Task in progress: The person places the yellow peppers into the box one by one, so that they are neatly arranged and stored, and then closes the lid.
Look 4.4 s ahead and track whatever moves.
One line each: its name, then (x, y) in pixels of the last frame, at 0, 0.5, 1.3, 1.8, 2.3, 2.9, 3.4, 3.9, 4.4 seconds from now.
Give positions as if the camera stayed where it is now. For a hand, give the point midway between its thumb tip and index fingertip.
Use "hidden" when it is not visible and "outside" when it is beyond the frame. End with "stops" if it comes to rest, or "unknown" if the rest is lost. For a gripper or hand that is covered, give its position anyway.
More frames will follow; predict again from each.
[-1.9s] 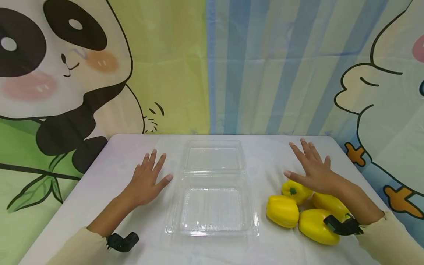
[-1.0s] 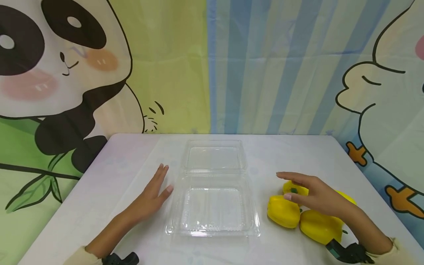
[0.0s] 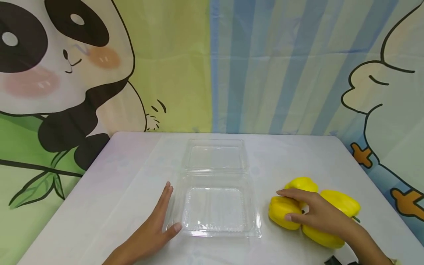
yellow bell pepper: (285, 212) (286, 212) (285, 212) (285, 211) (283, 208) (279, 197) (269, 195) (259, 194) (246, 196)
left hand: (174, 207) (179, 213) (184, 214) stops
right hand: (279, 207) (281, 210) (280, 212) (280, 212) (277, 208) (278, 198) (271, 196) (260, 194) (246, 196)

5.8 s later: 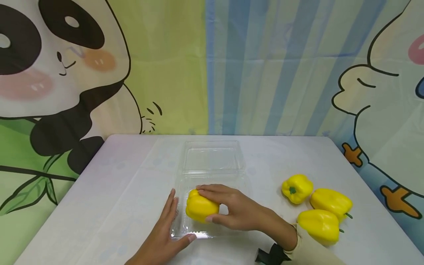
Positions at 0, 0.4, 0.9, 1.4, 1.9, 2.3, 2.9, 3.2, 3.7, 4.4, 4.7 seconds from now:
yellow bell pepper: (203, 206) (196, 212) (194, 215) stops
right hand: (200, 207) (192, 212) (189, 217) (187, 219) (188, 217) (186, 220) (186, 218) (188, 215) (188, 215) (195, 203) (203, 205)

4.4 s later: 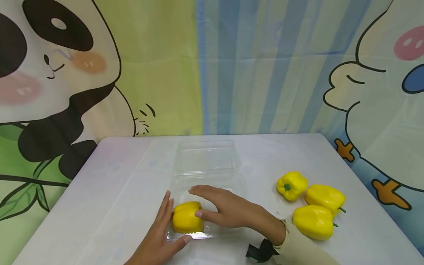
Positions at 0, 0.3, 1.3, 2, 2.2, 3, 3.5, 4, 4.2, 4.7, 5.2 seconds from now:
right hand: (190, 204) (198, 205) (239, 201) (263, 206) (272, 206) (300, 209) (306, 216) (311, 217) (310, 219) (310, 223) (311, 224)

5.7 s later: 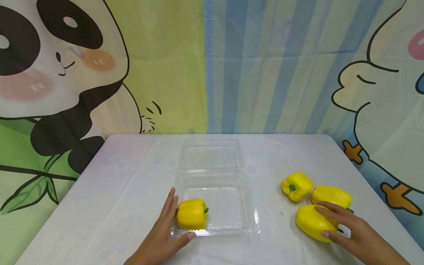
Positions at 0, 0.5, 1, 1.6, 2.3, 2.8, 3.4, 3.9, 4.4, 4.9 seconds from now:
yellow bell pepper: (317, 223) (315, 220) (312, 219) (304, 214) (291, 208) (281, 203) (270, 201) (266, 200) (265, 196) (260, 195)
right hand: (316, 223) (317, 222) (315, 220) (306, 214) (296, 209) (286, 204) (274, 201) (270, 201) (269, 196) (264, 194)

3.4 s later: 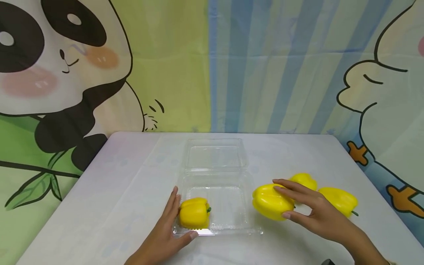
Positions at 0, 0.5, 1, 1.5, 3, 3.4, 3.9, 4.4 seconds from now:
yellow bell pepper: (274, 202) (269, 201) (269, 197) (264, 195) (238, 205) (236, 209) (233, 213) (232, 214)
right hand: (278, 202) (273, 202) (273, 197) (268, 194) (240, 204) (236, 208) (233, 212) (231, 216)

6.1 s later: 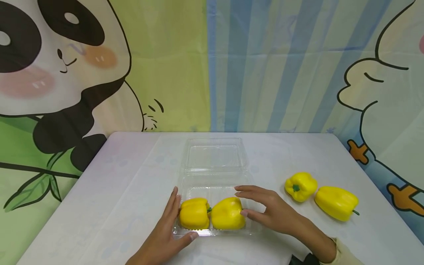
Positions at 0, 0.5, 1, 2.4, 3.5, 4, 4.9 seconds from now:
right hand: (237, 205) (251, 197) (263, 191) (296, 175) (296, 178) (292, 180) (290, 176)

